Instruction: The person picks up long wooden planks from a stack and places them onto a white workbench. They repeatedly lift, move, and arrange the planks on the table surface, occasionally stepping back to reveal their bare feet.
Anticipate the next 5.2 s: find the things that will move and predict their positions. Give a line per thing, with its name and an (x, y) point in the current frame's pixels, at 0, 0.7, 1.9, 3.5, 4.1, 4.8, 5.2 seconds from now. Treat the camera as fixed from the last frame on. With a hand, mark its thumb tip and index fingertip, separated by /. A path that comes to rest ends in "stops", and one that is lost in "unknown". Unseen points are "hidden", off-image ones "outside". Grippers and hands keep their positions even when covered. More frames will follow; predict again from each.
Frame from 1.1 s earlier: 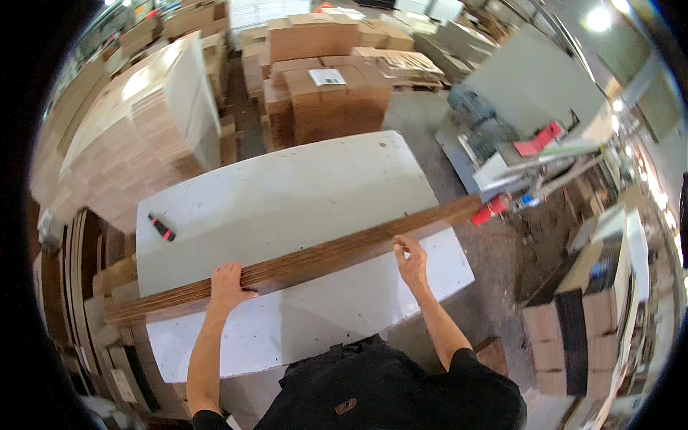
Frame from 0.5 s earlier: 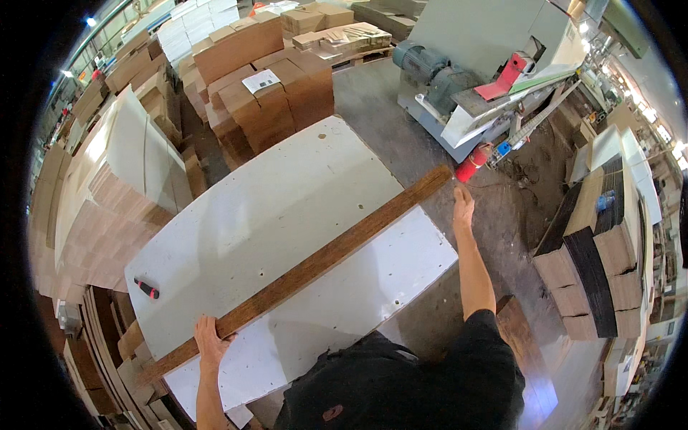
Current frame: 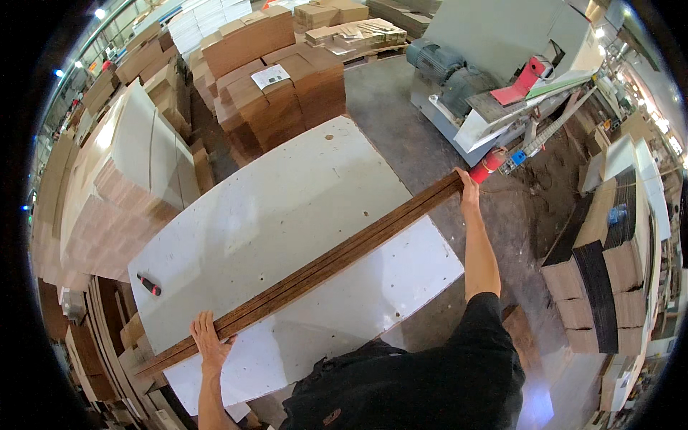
bundle of long brown wooden planks: (306, 277) (257, 311) (315, 270) (299, 278) (255, 314) stops
single long brown wooden plank: hidden hidden hidden (469, 113) (457, 110) (339, 167) (330, 172)
left hand: (232, 340)/(210, 314) (242, 333)/(225, 322) (240, 336)/(223, 324) (236, 334)/(218, 321) (243, 338)/(223, 326) stops
right hand: (463, 172)/(455, 169) (440, 169)/(442, 162) (254, 355)/(230, 340) (334, 242)/(333, 225) (427, 124)/(433, 115) (404, 117)/(413, 110) (378, 132)/(387, 124)

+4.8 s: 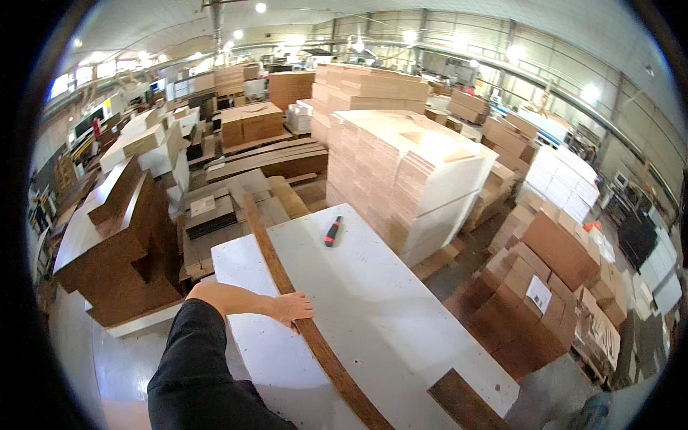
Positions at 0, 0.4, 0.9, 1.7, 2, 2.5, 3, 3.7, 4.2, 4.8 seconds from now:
bundle of long brown wooden planks: (317, 344) (317, 345) (326, 346) (304, 308) (299, 303) (294, 292) (325, 368) (311, 362) (305, 355) (320, 325)
single long brown wooden plank: (471, 406) (465, 400) (438, 370) (257, 241) (256, 238) hidden hidden hidden hidden hidden
left hand: (295, 334)/(308, 317) (296, 337)/(305, 319) (306, 338)/(317, 321) (314, 336)/(331, 320) (312, 332)/(329, 315) (315, 337)/(325, 336) (292, 325)/(307, 315) (276, 335)/(293, 325) (281, 344)/(304, 333) (323, 343)/(331, 336)
right hand: outside (511, 423)/(520, 426) (474, 376)/(486, 390) (293, 264)/(299, 262) (292, 264)/(298, 263) (294, 276)/(301, 274) (331, 391)/(350, 378) (319, 397)/(328, 386) (332, 406)/(349, 394) (335, 373)/(360, 366)

